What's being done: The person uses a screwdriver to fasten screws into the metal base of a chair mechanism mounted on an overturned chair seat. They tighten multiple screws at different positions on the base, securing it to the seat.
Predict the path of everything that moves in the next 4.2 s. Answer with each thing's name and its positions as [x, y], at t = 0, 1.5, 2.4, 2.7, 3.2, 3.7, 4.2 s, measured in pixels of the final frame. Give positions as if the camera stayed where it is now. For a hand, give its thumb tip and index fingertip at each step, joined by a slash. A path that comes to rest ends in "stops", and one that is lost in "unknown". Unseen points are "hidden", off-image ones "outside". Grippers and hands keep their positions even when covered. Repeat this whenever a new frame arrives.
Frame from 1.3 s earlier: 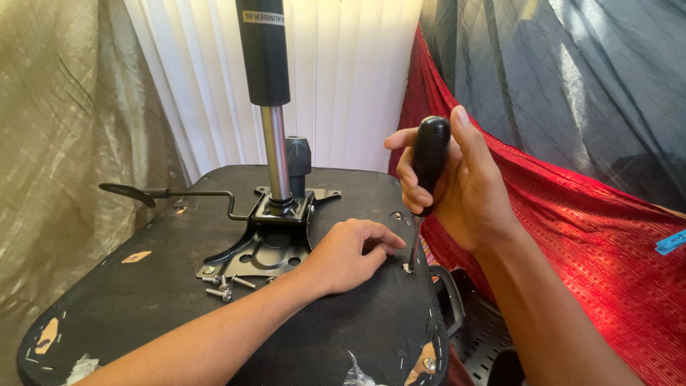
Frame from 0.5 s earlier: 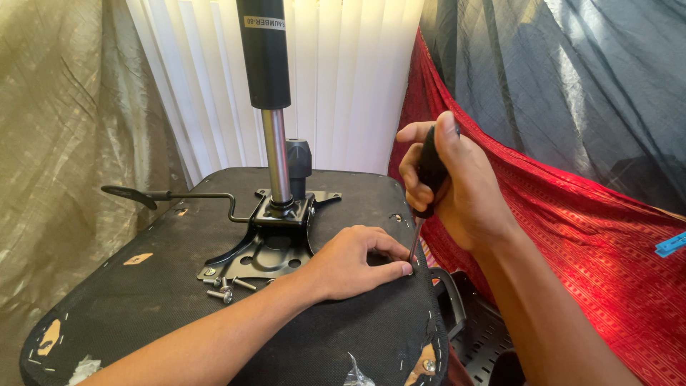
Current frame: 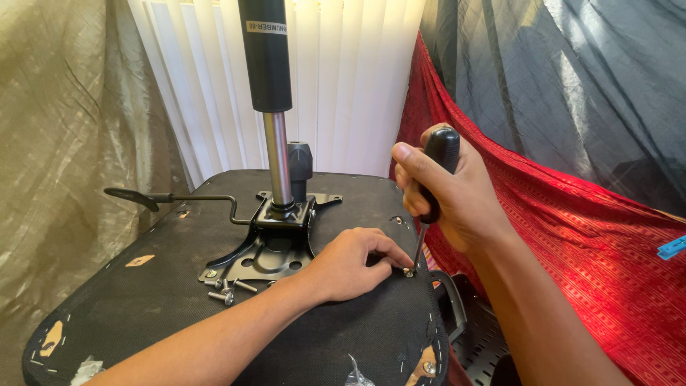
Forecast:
black-handled screwdriver: [431, 195] [427, 190] [418, 184] [418, 191] [413, 187] [415, 186] [419, 185]
left hand: [386, 267]/[407, 265] [401, 269]/[406, 266] [401, 273]/[402, 268] [400, 271]/[402, 268] [405, 271]/[402, 267] [401, 270]/[400, 267] [397, 267]/[395, 265]
right hand: [404, 149]/[423, 153] [448, 130]/[421, 147] [437, 132]/[403, 145] [417, 149]/[414, 150] [440, 130]/[394, 156] [412, 137]/[412, 153] [429, 138]/[406, 148]

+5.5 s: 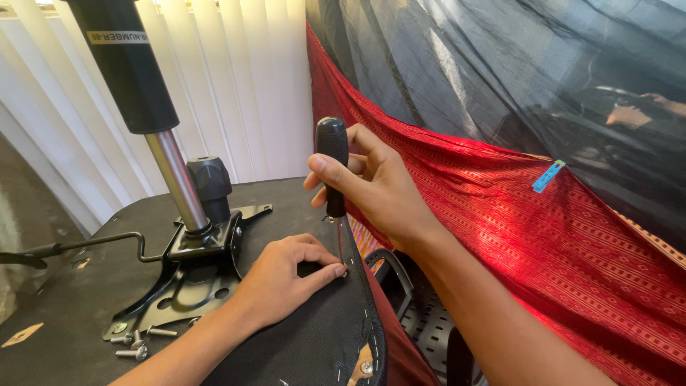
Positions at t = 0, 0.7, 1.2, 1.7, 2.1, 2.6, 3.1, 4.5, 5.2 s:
black-handled screwdriver: [334, 189] [336, 183] [330, 182] [331, 187] [330, 185] [323, 184] [320, 186] [308, 199] [335, 187]
left hand: [338, 271]/[338, 268] [332, 257]/[339, 250] [331, 256]/[336, 257] [333, 256]/[338, 255] [332, 258]/[337, 255] [330, 255]/[336, 252] [332, 258]/[336, 257] [345, 268]/[336, 266] [346, 273]/[345, 263]
right hand: [317, 162]/[325, 157] [315, 153]/[328, 152] [332, 143]/[304, 144] [318, 152]/[317, 141] [345, 126]/[298, 140] [330, 127]/[292, 146] [323, 143]/[292, 154] [315, 144]/[279, 176] [316, 165]/[320, 151]

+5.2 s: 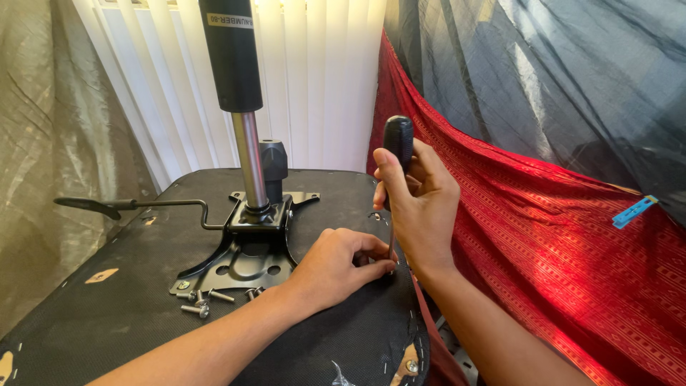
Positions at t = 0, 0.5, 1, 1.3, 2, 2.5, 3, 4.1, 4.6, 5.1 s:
black-handled screwdriver: [396, 180] [385, 144] [348, 188] [351, 180] [361, 181] [380, 201] [405, 223] [412, 222] stops
silver screw: [390, 270] outside stops
left hand: [390, 268]/[389, 258] [377, 237]/[378, 227] [271, 144]/[223, 128] [267, 149]/[250, 149] [268, 142]/[261, 152] [272, 138]/[271, 161] [276, 145]/[274, 169] [268, 146]/[286, 176] [252, 139]/[297, 161] [211, 227]/[185, 244]
right hand: [381, 155]/[385, 143] [368, 134]/[366, 139] [331, 198]/[351, 195] [335, 195]/[354, 192] [342, 197]/[358, 198] [356, 216]/[385, 220] [379, 239]/[414, 242] [386, 240]/[417, 243] [388, 237]/[415, 240] [385, 236]/[408, 235]

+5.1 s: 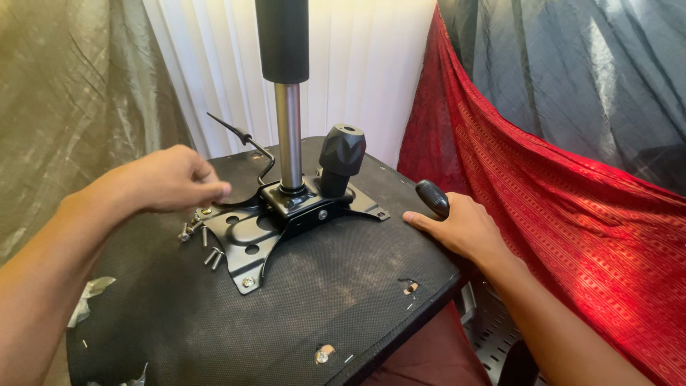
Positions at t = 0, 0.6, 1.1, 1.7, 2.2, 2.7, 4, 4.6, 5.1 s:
black-handled screwdriver: [437, 203] [424, 199] [427, 200] [430, 198] [430, 199] [432, 200] [437, 184] [437, 165] [434, 186]
silver screw: [205, 236] [187, 253] [254, 184] [390, 233] [414, 267] [412, 271] [418, 283] stops
left hand: [233, 191]/[209, 205] [200, 246]/[170, 250] [251, 168]/[220, 196] [402, 217]/[406, 228] [416, 251]/[420, 258] [413, 252]/[418, 258] [416, 284]/[418, 278] [412, 261]/[416, 259] [416, 268]/[418, 264]
right hand: [406, 218]/[431, 219] [395, 216]/[417, 216] [398, 216]/[423, 218] [403, 216]/[427, 215] [402, 215]/[426, 215] [404, 214]/[429, 215] [408, 185]/[432, 189] [469, 125]/[422, 132] [438, 153]/[430, 156]

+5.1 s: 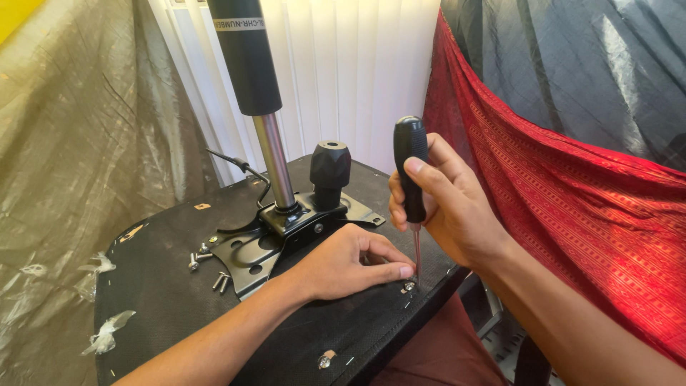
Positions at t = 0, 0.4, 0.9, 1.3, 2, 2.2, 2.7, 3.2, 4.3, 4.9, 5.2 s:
left hand: [407, 274]/[411, 270] [406, 278]/[410, 272] [407, 281]/[411, 275] [403, 280]/[411, 275] [407, 278]/[413, 273] [406, 279]/[413, 274] [403, 279]/[412, 276] [394, 285]/[401, 282] stops
right hand: [413, 160]/[408, 163] [416, 158]/[411, 157] [410, 166]/[402, 162] [417, 159]/[400, 157] [458, 132]/[391, 158] [459, 135]/[389, 159] [404, 168]/[404, 155] [452, 135]/[379, 168] [437, 140]/[373, 160] [445, 138]/[374, 156] [448, 139]/[384, 172]

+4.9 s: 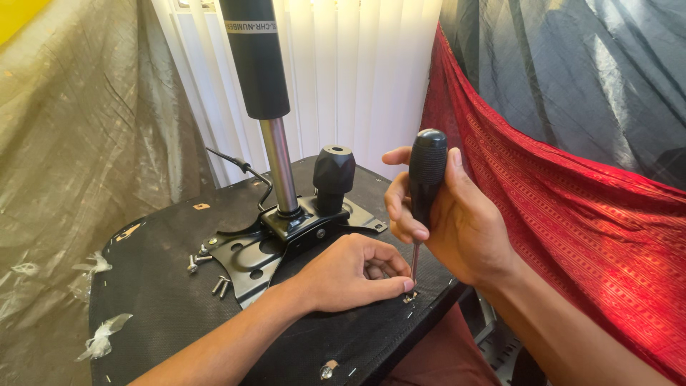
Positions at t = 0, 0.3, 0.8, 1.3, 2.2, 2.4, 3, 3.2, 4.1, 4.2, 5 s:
black-handled screwdriver: [422, 204] [423, 206] [410, 214] [410, 211] [412, 213] [412, 213] [411, 212] [419, 209] [416, 209] stops
right hand: [462, 145]/[389, 160] [465, 146]/[400, 176] [445, 164]/[393, 175] [437, 166]/[395, 172] [418, 169]/[408, 171] [417, 165]/[401, 180] [387, 191]/[390, 183] [426, 172]/[393, 180] [460, 155]/[387, 182] [460, 156]/[385, 182] [453, 152]/[381, 171]

